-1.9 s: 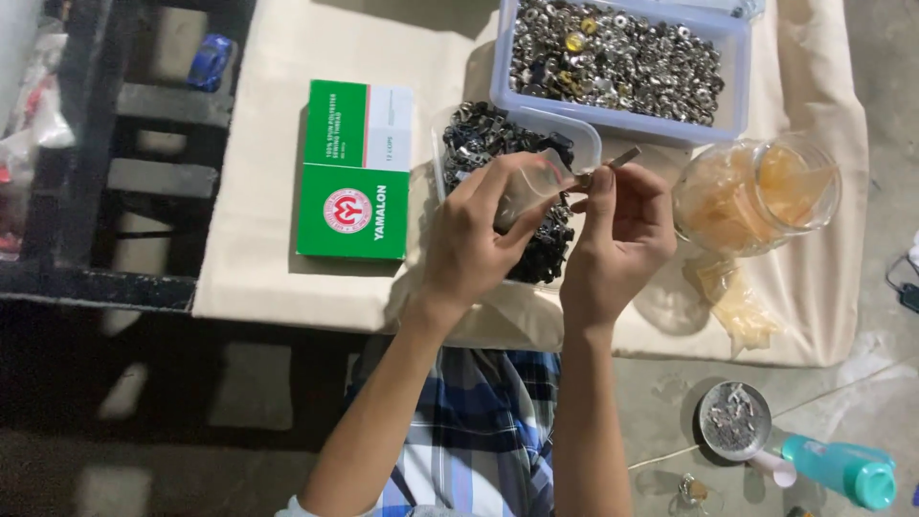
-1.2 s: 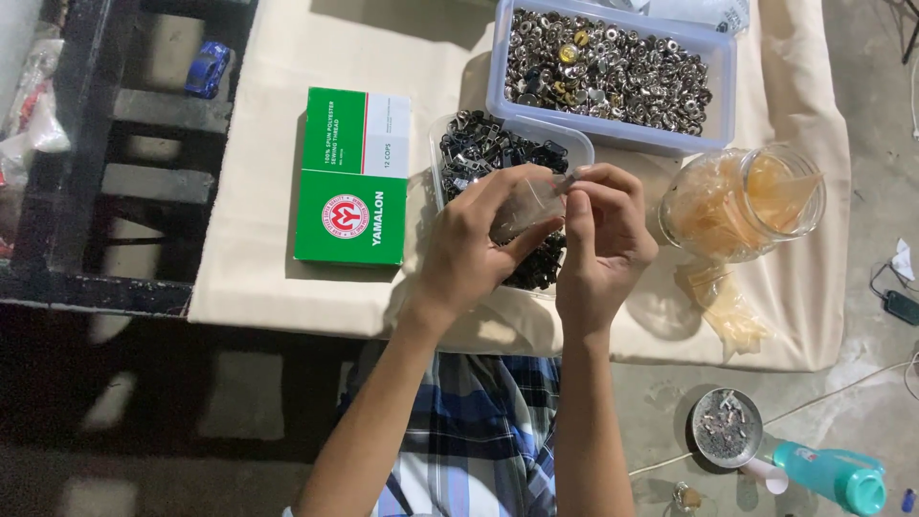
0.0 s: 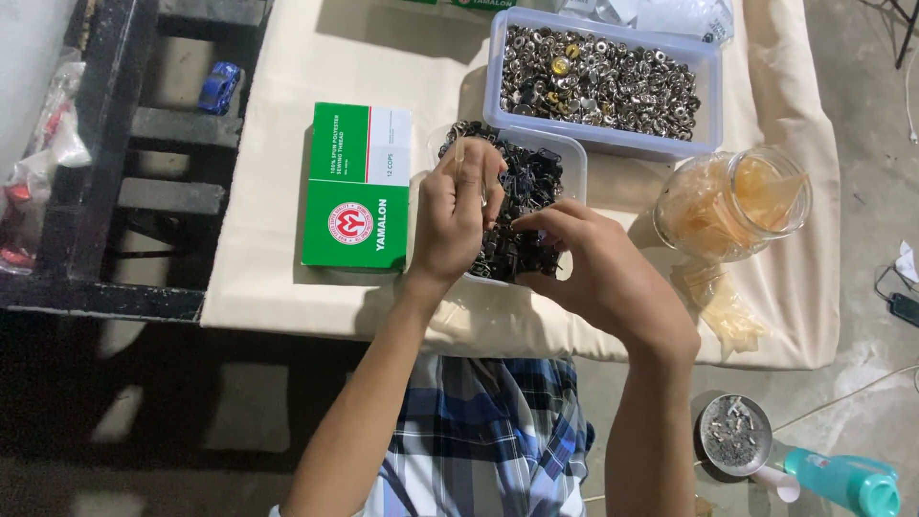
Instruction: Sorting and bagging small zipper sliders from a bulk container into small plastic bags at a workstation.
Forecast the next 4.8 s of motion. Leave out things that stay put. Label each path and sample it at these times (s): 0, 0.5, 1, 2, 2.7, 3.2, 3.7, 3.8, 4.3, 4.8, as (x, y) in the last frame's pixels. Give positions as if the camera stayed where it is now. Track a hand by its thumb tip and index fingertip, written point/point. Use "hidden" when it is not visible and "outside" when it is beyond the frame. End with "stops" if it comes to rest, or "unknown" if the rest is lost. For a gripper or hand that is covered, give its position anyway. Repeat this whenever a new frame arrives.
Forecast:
small clear plastic bag: (471, 172) (479, 163) (473, 164) (467, 153) (465, 163) (477, 159) (476, 181) (461, 183) (472, 170) (475, 173)
left hand: (471, 148)/(505, 172) (506, 157)/(503, 136) (479, 149)/(501, 154) (455, 137)/(480, 136) (470, 144)/(495, 153) (468, 146)/(494, 159) (460, 165)/(499, 171) (454, 156)/(493, 163) (498, 147)/(497, 160) (505, 166)/(491, 158)
right hand: (523, 285)/(516, 228) (522, 219)/(514, 203) (503, 243)/(506, 213) (527, 200)/(510, 170) (556, 216)/(551, 205) (510, 294)/(513, 185) (522, 236)/(520, 193) (518, 227)/(515, 189) (547, 210)/(526, 159) (524, 226)/(516, 197)

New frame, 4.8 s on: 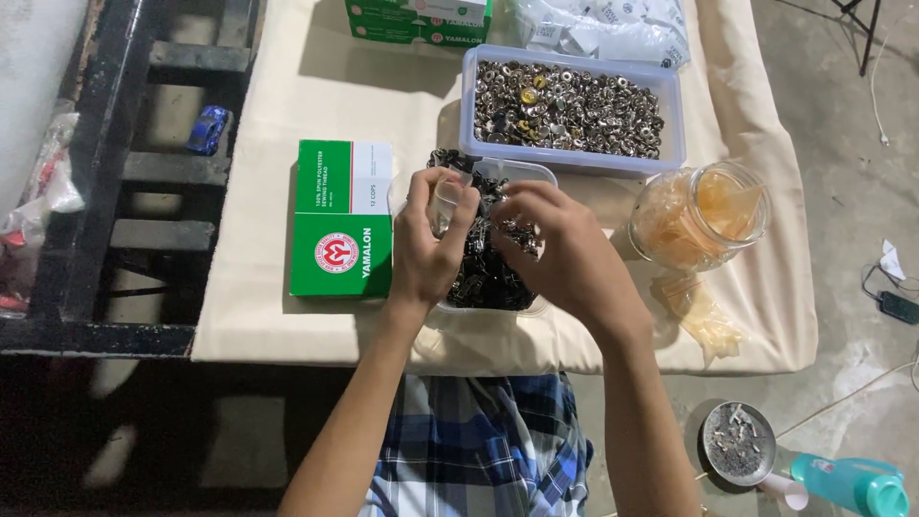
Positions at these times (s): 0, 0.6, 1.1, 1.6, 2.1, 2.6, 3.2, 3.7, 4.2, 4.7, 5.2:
small clear plastic bag: (448, 200) (451, 206) (439, 200) (402, 209) (396, 204) (384, 200) (411, 178) (485, 208) (424, 185) (391, 202) (409, 200)
small silver zipper slider: hidden hidden hidden hidden hidden hidden (485, 193) (517, 193) hidden hidden hidden
left hand: (475, 192)/(464, 185) (475, 196)/(473, 180) (445, 187)/(455, 168) (351, 174)/(424, 150) (381, 171)/(409, 155) (377, 181)/(385, 162) (432, 180)/(411, 130) (525, 222)/(507, 180) (422, 173)/(437, 157) (394, 208)/(366, 154) (432, 195)/(398, 178)
right hand: (499, 246)/(490, 221) (514, 214)/(513, 197) (504, 212)/(505, 192) (497, 219)/(491, 202) (458, 295)/(462, 204) (500, 215)/(496, 187) (500, 180)/(501, 172) (536, 185)/(543, 178) (571, 178)/(546, 179) (503, 222)/(499, 198) (514, 213)/(518, 202)

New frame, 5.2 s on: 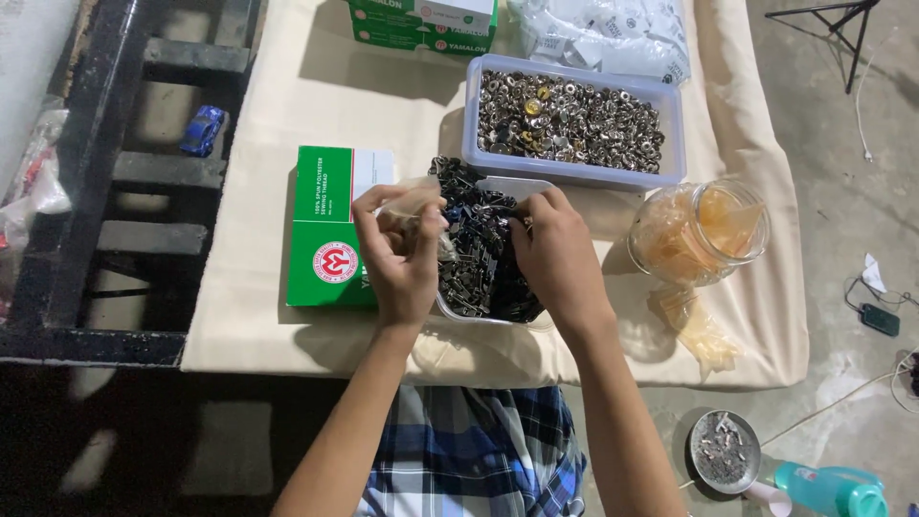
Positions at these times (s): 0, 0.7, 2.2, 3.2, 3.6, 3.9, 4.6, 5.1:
small clear plastic bag: (414, 213) (426, 216) (436, 218) (455, 202) (435, 202) (428, 203) (418, 199) (434, 200)
left hand: (437, 207)/(403, 190) (454, 211)/(432, 195) (466, 225)/(422, 168) (463, 197)/(476, 163) (418, 198)/(451, 162) (411, 211)/(432, 155) (432, 195)/(438, 162) (447, 185)/(454, 172)
right hand: (516, 225)/(520, 214) (482, 233)/(483, 219) (479, 260)/(489, 225) (499, 249)/(491, 239) (508, 236)/(496, 232) (481, 263)/(486, 236) (485, 260)/(489, 250) (486, 260)/(489, 253)

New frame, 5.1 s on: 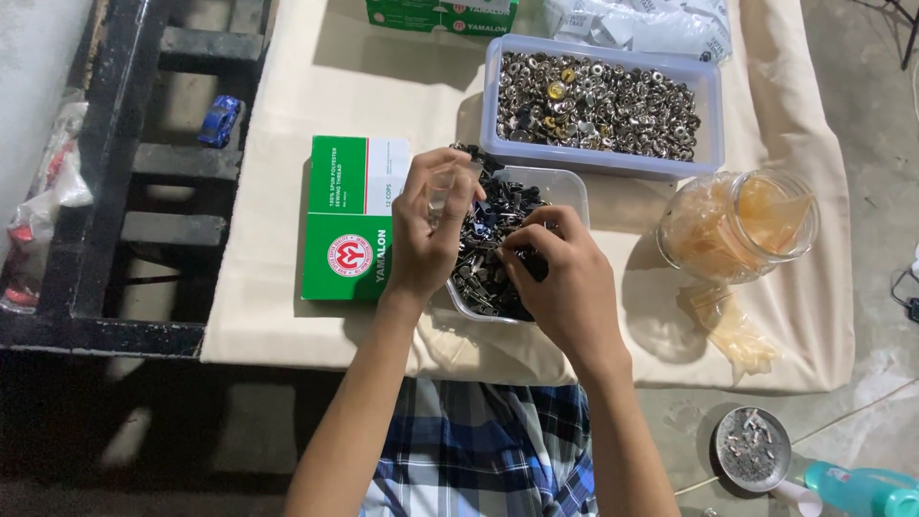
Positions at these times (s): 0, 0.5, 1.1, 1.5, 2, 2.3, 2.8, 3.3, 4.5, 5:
small clear plastic bag: (449, 194) (450, 180) (448, 189) (442, 194) (434, 197) (435, 193) (445, 185) (383, 180) (445, 194) (431, 181)
left hand: (464, 178)/(472, 163) (447, 180)/(452, 146) (474, 190)/(444, 156) (448, 170)/(427, 168) (458, 199)/(468, 175) (440, 198)/(436, 138) (449, 184)/(437, 129) (371, 176)/(348, 138) (436, 191)/(437, 139) (459, 186)/(440, 148)
right hand: (505, 256)/(508, 248) (520, 240)/(516, 217) (547, 233)/(532, 220) (543, 292)/(528, 261) (527, 256)/(511, 230) (481, 288)/(493, 255) (520, 260)/(511, 227) (449, 224)/(437, 188) (535, 257)/(522, 232) (501, 235)/(500, 213)

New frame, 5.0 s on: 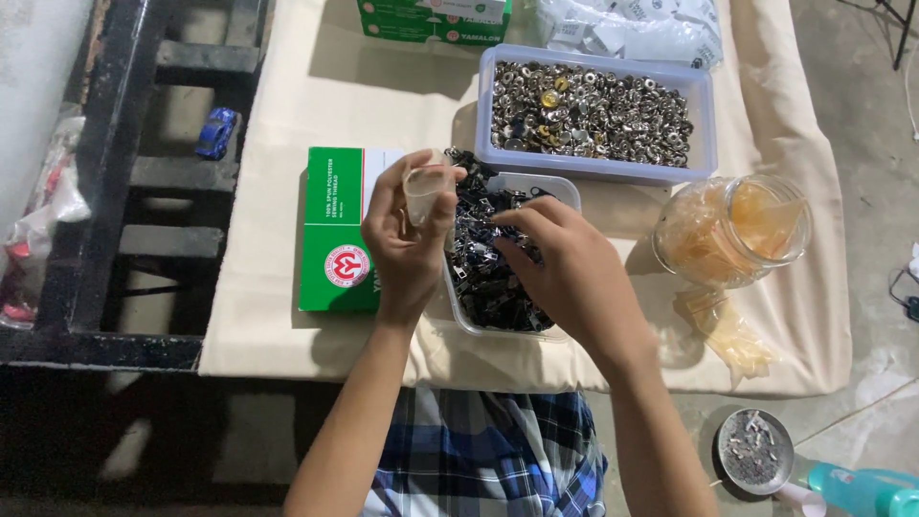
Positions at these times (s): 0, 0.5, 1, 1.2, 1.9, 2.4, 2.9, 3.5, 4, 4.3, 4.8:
small clear plastic bag: (425, 194) (406, 192) (462, 234) (480, 256) (517, 260) (499, 250) (412, 286) (409, 295) (412, 304) (414, 305) (416, 297)
left hand: (452, 199)/(434, 161) (385, 204)/(408, 133) (461, 244)/(464, 211) (471, 253)/(474, 224) (524, 274)/(528, 224) (496, 262)/(502, 222) (410, 306)/(402, 259) (407, 308)/(400, 266) (424, 317)/(407, 267) (426, 319)/(409, 269) (398, 308)/(416, 262)
right hand: (496, 245)/(494, 223) (505, 329)/(516, 249) (533, 253)/(529, 224) (562, 279)/(537, 249) (549, 323)/(542, 305) (543, 317)/(536, 311) (551, 297)/(558, 293) (492, 326)/(481, 315) (547, 268)/(535, 257) (484, 320)/(464, 240) (516, 278)/(511, 257)

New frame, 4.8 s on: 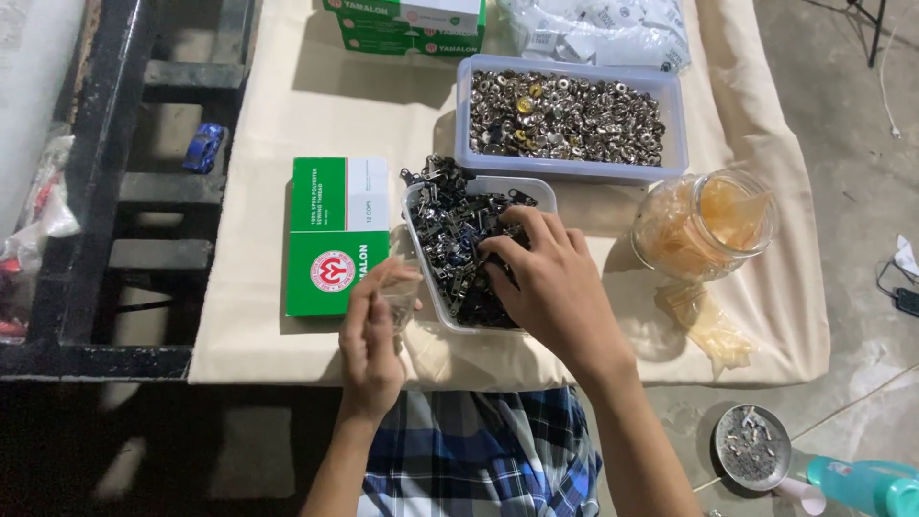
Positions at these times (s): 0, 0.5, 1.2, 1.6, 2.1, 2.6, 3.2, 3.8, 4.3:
left hand: (379, 303)/(397, 259) (412, 306)/(409, 267) (401, 298)/(417, 280) (360, 305)/(387, 268) (379, 309)/(391, 268) (384, 308)/(392, 269) (385, 307)/(394, 272) (377, 302)/(395, 275) (425, 306)/(405, 274)
right hand: (496, 273)/(490, 253) (494, 289)/(498, 278) (458, 280)/(441, 264) (456, 302)/(435, 250) (506, 271)/(496, 237) (494, 286)/(485, 264) (471, 309)/(467, 251) (512, 262)/(498, 235) (475, 295)/(478, 287)

